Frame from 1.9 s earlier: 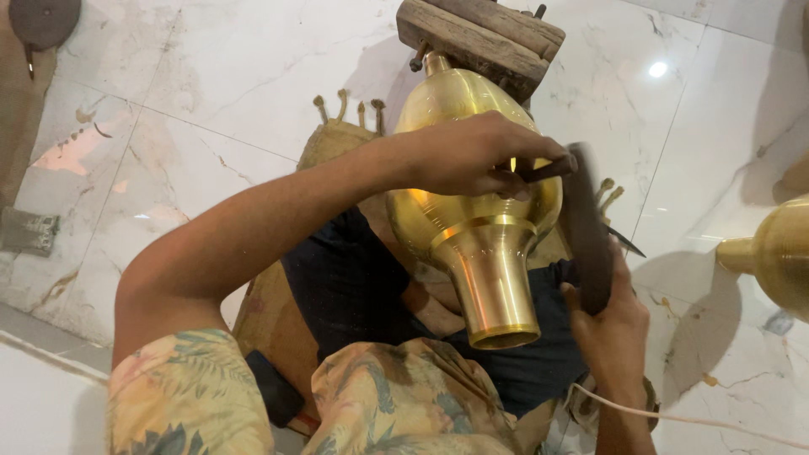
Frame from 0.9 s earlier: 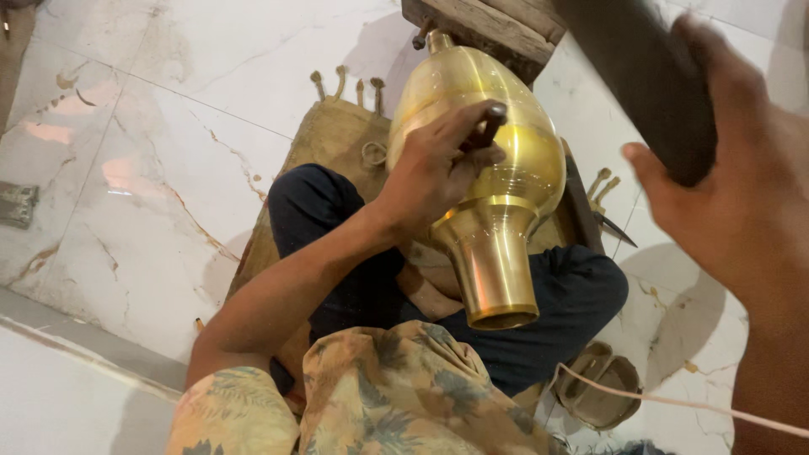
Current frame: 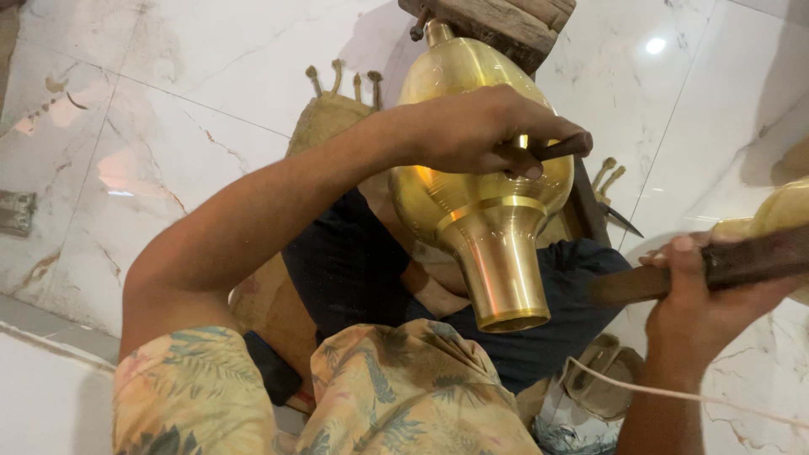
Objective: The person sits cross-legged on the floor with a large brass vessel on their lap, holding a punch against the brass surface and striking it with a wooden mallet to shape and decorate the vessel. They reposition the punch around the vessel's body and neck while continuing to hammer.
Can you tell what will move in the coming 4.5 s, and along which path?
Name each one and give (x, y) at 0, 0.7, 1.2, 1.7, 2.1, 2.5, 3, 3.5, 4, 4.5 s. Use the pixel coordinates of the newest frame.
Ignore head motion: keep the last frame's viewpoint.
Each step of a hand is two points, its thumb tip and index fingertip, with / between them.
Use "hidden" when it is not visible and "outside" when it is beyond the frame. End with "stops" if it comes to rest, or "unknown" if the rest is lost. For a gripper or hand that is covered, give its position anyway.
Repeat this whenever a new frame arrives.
dark wooden mallet stick: (720, 265) (632, 182) (718, 115) (505, 133) (484, 125) (635, 132) (602, 236) (594, 164) (657, 157) (715, 269)
small metal punch: (560, 148) (554, 149) (514, 134) (434, 163) (433, 157) (518, 140) (551, 196) (481, 129) (517, 143) (544, 186)
left hand: (533, 173)/(591, 136) (525, 168)/(578, 137) (514, 164)/(531, 120) (469, 159)/(449, 146) (469, 154)/(450, 142) (515, 167)/(536, 129) (527, 190)/(565, 184) (499, 162)/(493, 104) (514, 175)/(539, 125) (517, 200)/(567, 183)
right hand: (654, 240)/(753, 223) (626, 242)/(687, 223) (666, 205)/(696, 120) (632, 169)/(539, 110) (615, 149)/(533, 60) (677, 213)/(704, 141) (572, 281)/(631, 260) (640, 251)/(654, 169) (665, 217)/(705, 175) (624, 253)/(723, 239)

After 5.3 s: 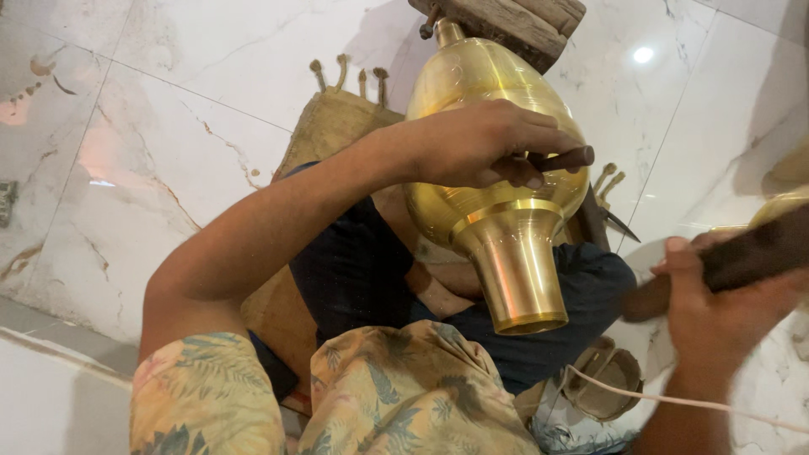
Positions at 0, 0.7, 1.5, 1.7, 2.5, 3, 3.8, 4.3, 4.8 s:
dark wooden mallet stick: (746, 257) (585, 107) (678, 240) (629, 277) (620, 250) (617, 234) (629, 230) (667, 233) (670, 228)
small metal punch: (562, 159) (478, 144) (283, 145) (299, 158) (379, 93) (342, 114) (579, 168) (567, 172) (568, 164)
left hand: (527, 177)/(584, 147) (498, 168)/(495, 131) (308, 141)/(289, 128) (322, 154)/(306, 147) (388, 91)/(382, 86) (355, 108)/(346, 102) (555, 183)/(598, 164) (535, 178)/(585, 168) (534, 179)/(588, 162)
right hand: (667, 239)/(757, 214) (678, 182)/(658, 103) (598, 274)/(636, 273) (565, 290)/(596, 276) (533, 260)/(561, 243) (543, 262)/(572, 244) (555, 281)/(619, 255) (589, 265)/(641, 250) (575, 271)/(628, 256)

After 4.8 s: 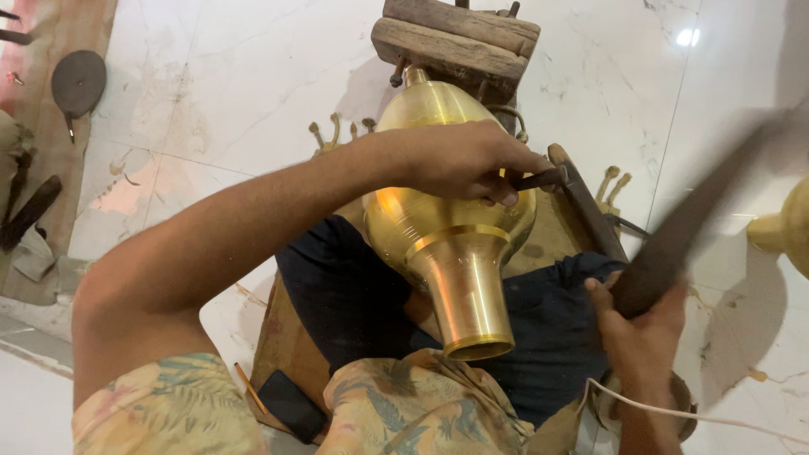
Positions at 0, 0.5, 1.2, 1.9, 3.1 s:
dark wooden mallet stick: (689, 225) (691, 161) (486, 142) (586, 157) (723, 155)
small metal punch: (538, 179) (521, 161) (429, 177) (493, 162) (518, 169)
left hand: (507, 199)/(559, 174) (506, 187)/(533, 157) (463, 179)/(442, 173) (500, 180)/(519, 145) (502, 192)/(534, 157)
right hand: (592, 284)/(648, 262) (629, 247)/(716, 183) (615, 188)/(525, 120) (663, 238)/(650, 149) (609, 235)/(670, 193)

